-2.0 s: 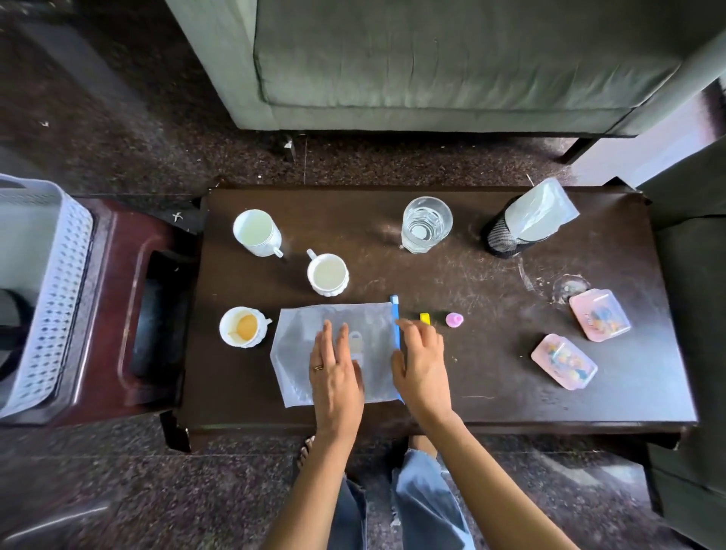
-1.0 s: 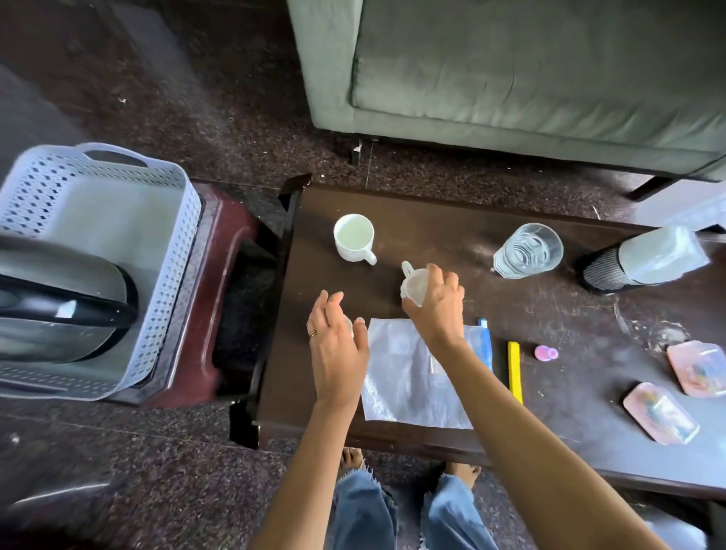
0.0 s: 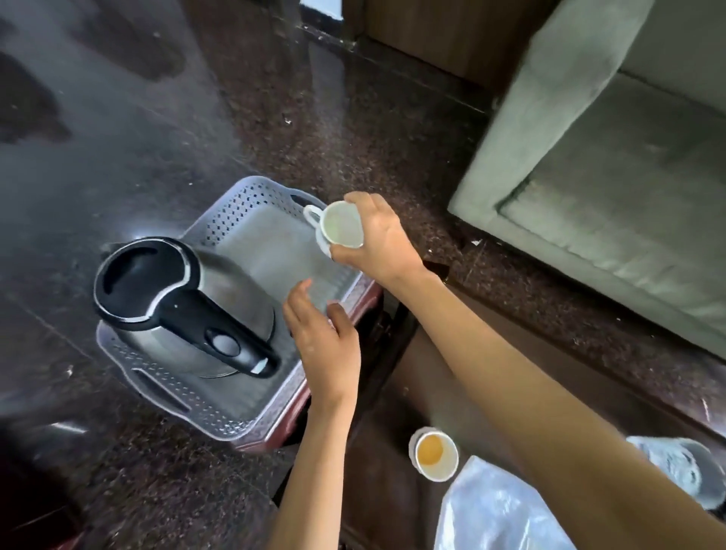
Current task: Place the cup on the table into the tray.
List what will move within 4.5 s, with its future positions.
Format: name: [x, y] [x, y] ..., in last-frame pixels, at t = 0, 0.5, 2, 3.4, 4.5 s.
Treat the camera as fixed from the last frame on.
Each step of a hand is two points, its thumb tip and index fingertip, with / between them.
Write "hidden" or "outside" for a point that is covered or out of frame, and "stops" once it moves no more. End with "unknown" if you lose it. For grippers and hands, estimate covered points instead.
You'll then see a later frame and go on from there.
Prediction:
small white cup: [340, 228] [260, 215] stops
taller white cup: hidden hidden [475, 355] [303, 243] [303, 243]
white cup with yellow residue: [433, 454] [433, 454] [433, 454] [433, 454] [428, 407]
left hand: [326, 305]/[310, 282] [293, 295]/[279, 274] [416, 363]/[406, 340] [321, 311]/[308, 292] [369, 386]/[363, 364]
right hand: [329, 248]/[348, 203] [264, 232]/[269, 191] [465, 374]/[491, 336] [330, 268]/[344, 228] [419, 435]/[432, 383]

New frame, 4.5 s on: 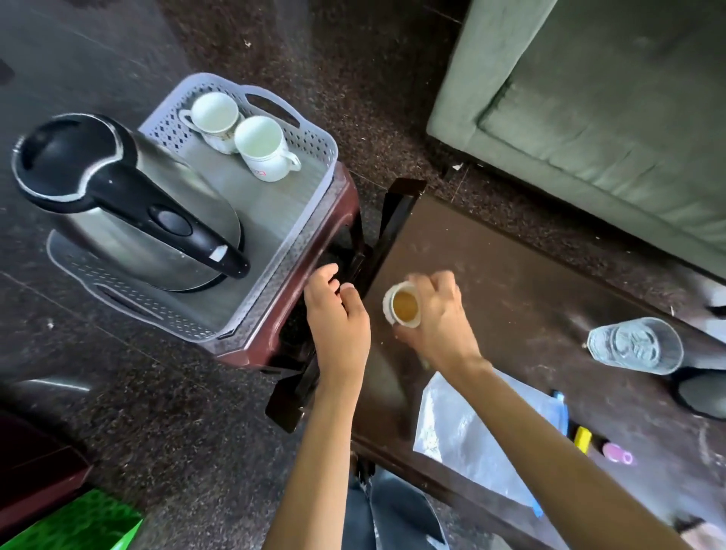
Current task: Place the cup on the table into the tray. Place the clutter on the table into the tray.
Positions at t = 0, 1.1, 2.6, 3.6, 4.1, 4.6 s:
white cup with yellow residue: [404, 305] [294, 171] [301, 165] stops
yellow utility knife: [582, 439] hidden [634, 474] [541, 287] [284, 171] [259, 198]
left hand: [342, 282]/[335, 263] [267, 193]/[253, 181] [568, 428]/[572, 406] [440, 293]/[442, 273] [284, 229]/[273, 212] [272, 225]/[271, 209]
right hand: [396, 331]/[408, 282] [307, 186]/[301, 134] [588, 466]/[604, 454] [522, 315]/[526, 314] [306, 196]/[304, 186] [291, 192]/[289, 189]

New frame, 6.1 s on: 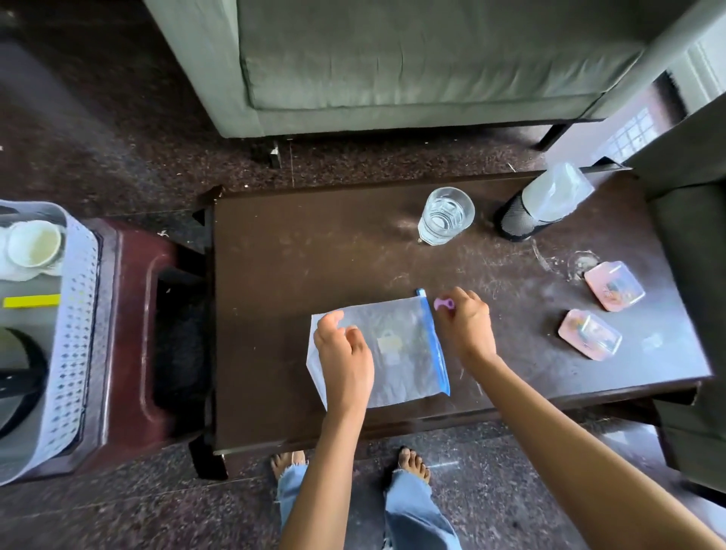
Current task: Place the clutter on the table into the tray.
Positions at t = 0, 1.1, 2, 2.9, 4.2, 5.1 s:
small pink-purple bottle: [445, 304] [55, 322] stops
pink-lidded plastic box: [614, 286] [614, 286] [614, 286] [614, 286] [601, 276] [602, 283]
pink-lidded plastic box: [590, 335] [590, 335] [590, 335] [572, 331] [560, 314] [560, 314]
left hand: [344, 327]/[340, 310] [109, 366]/[113, 352] [315, 277]/[317, 254] [545, 321]/[541, 306] [548, 317]/[540, 300] [543, 307]/[534, 293]
right hand: [446, 307]/[443, 304] [44, 302]/[37, 287] [358, 229]/[370, 204] [577, 344]/[579, 307] [608, 287]/[614, 272] [584, 296]/[620, 276]

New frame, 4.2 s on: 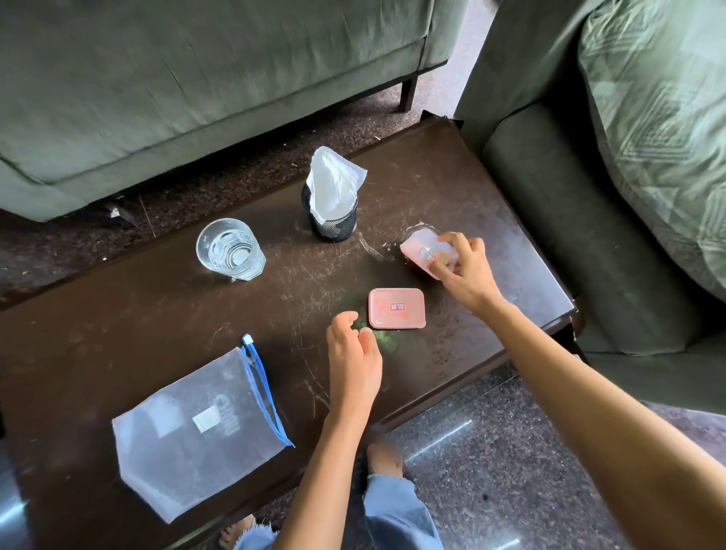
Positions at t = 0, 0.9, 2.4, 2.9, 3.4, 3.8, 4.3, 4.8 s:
pink-lidded plastic box: [428, 251] [435, 255] outside outside outside outside outside outside
left hand: [362, 327]/[354, 309] [354, 318]/[349, 302] outside outside outside outside outside outside
right hand: [433, 262]/[438, 242] [418, 277]/[449, 242] outside outside outside outside outside [20, 350]/[11, 327]

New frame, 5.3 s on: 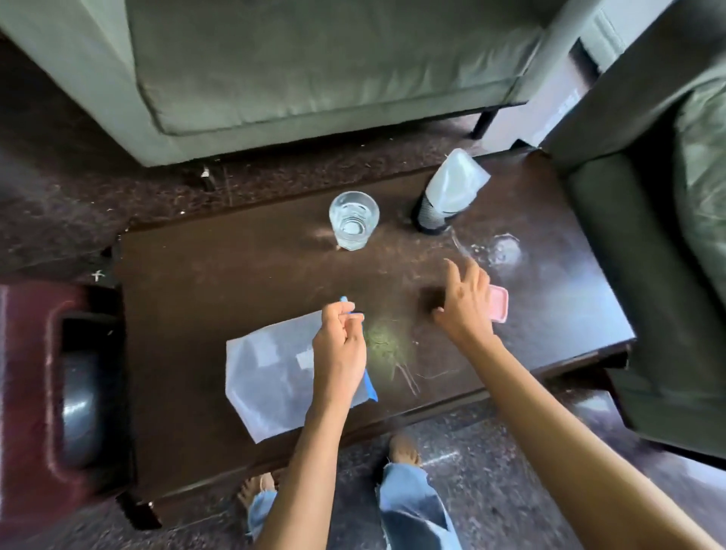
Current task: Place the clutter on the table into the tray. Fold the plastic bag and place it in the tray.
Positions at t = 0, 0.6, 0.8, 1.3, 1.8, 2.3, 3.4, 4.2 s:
pink-lidded plastic box: [492, 303] [399, 254] [308, 228] outside outside outside hidden hidden
clear plastic bag with blue zipper: [293, 372] [293, 372] [293, 372] [293, 372] [293, 372] [293, 372] [293, 372] [346, 355]
left hand: [351, 316]/[356, 306] [307, 316]/[313, 304] [216, 318]/[222, 301] outside outside outside [244, 389]/[223, 393] [331, 365]/[334, 337]
right hand: [441, 310]/[450, 265] [382, 266]/[402, 237] [290, 238]/[304, 201] outside outside outside [302, 382]/[306, 341] [346, 369]/[348, 365]

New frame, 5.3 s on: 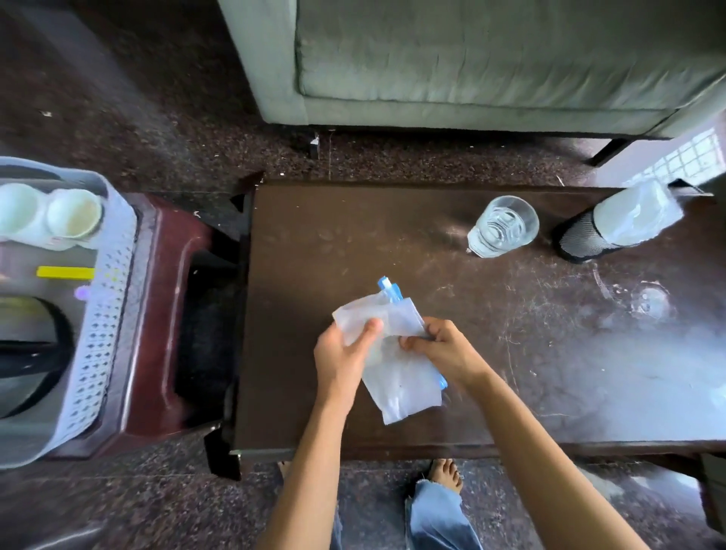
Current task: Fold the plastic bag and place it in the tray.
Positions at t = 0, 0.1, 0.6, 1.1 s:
clear plastic bag with blue zipper: [389, 353] [363, 332] [170, 239] [18, 211]
left hand: [381, 316]/[373, 314] [337, 298]/[339, 307] [57, 226]/[97, 222] [20, 258]/[50, 257]
right hand: [403, 344]/[397, 340] [372, 330]/[373, 325] [216, 244]/[201, 236] [55, 185]/[59, 181]

